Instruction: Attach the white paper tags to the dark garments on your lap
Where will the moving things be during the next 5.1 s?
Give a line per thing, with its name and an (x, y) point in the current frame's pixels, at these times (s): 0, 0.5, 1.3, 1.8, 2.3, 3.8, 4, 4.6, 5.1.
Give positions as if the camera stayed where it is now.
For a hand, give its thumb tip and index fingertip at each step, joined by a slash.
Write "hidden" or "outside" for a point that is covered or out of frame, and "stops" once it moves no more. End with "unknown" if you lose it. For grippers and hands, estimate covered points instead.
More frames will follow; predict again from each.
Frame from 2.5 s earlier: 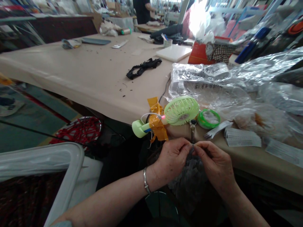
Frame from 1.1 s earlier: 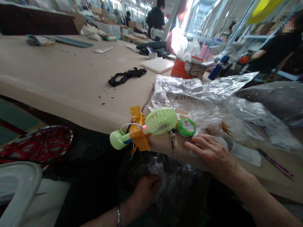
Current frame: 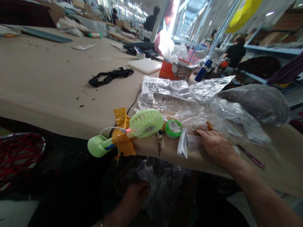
white paper tag: hidden hidden hidden (187, 154) (182, 176) (183, 205) (179, 207) (175, 209) (181, 212)
white paper tag: hidden hidden hidden hidden hidden hidden hidden (223, 162) (189, 200)
left hand: (148, 189)/(150, 195) (148, 189)/(150, 196) (148, 191)/(150, 197) (162, 194)/(165, 200) (188, 172)/(189, 177) (193, 187)/(193, 193) (186, 189)/(188, 197) (183, 192)/(184, 199) (194, 192)/(192, 194)
right hand: (205, 139)/(197, 131) (203, 142)/(199, 135) (189, 160)/(187, 152) (190, 160)/(190, 161) (193, 195)/(188, 192) (212, 184)/(212, 172) (216, 165)/(227, 152) (225, 167)/(222, 161) (193, 210)/(186, 211)

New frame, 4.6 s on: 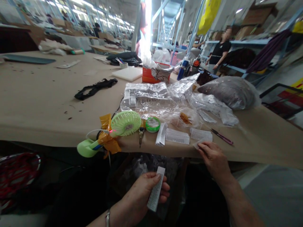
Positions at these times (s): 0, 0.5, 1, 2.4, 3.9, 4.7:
white paper tag: (156, 189) (157, 188) (155, 184) (155, 205) (141, 185) (140, 158)
white paper tag: (197, 146) (164, 177) hidden hidden hidden hidden
left hand: (163, 174)/(165, 180) (167, 171)/(167, 173) (161, 169)/(160, 175) (165, 194)/(164, 206) (149, 174)/(150, 183) (137, 154)/(141, 160)
right hand: (199, 149)/(197, 145) (167, 184)/(160, 185) (161, 190)/(152, 191) (164, 201)/(158, 190) (148, 169)/(151, 173) (142, 154)/(144, 157)

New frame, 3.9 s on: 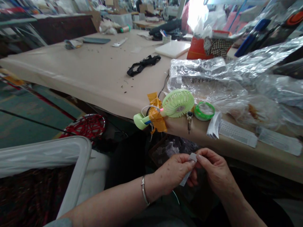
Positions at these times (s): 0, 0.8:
white paper tag: (188, 169) (188, 142)
left hand: (201, 162)/(199, 171) (185, 138)/(189, 145)
right hand: (195, 156)/(197, 161) (190, 139)/(190, 143)

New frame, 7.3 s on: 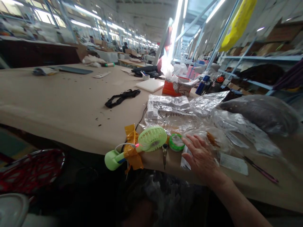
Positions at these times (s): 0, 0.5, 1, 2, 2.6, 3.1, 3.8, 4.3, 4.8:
white paper tag: hidden hidden hidden (191, 169) (186, 196) (186, 203) (190, 208) (184, 212) (187, 213)
white paper tag: hidden hidden hidden hidden hidden (201, 173) (190, 214) hidden hidden
right hand: (183, 153)/(183, 140) (185, 146)/(186, 135) (202, 176)/(199, 169) (196, 175)/(193, 173) (200, 199)/(197, 186) (208, 177)/(204, 175) (198, 215)/(191, 213) (226, 182)/(230, 171) (215, 210)/(211, 210)

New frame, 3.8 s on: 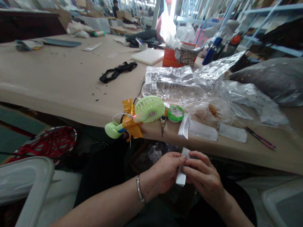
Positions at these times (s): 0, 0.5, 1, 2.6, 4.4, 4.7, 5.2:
white paper tag: (183, 166) (178, 170) (181, 170) (184, 171) (169, 178) (169, 185) (166, 183)
left hand: (190, 158)/(191, 162) (183, 159)/(186, 165) (187, 160)/(190, 166) unknown
right hand: (190, 171)/(183, 170) (220, 148)/(225, 139) (205, 168)/(202, 167) (183, 184)/(174, 167) (176, 174)/(174, 161) (178, 174)/(176, 160) (173, 174)/(171, 160)

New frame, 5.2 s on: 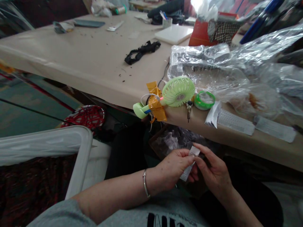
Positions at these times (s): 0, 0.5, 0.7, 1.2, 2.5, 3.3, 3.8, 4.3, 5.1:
white paper tag: (190, 163) (185, 151) (187, 153) (187, 155) (184, 134) (185, 130) (185, 130) hidden hidden
left hand: (201, 156)/(199, 164) (189, 143)/(195, 145) (191, 145)/(196, 148) (194, 145)/(197, 150) (185, 127)/(188, 132) (185, 123)/(186, 130) (184, 124)/(186, 131) (179, 138)/(182, 137) (219, 131)/(220, 141)
right hand: (197, 157)/(195, 144) (181, 171)/(198, 145) (184, 168)/(199, 146) (195, 162)/(200, 144) (188, 127)/(187, 131) (190, 125)/(189, 126) (190, 127)/(189, 124) (215, 128)/(213, 121) (219, 144)/(216, 143)

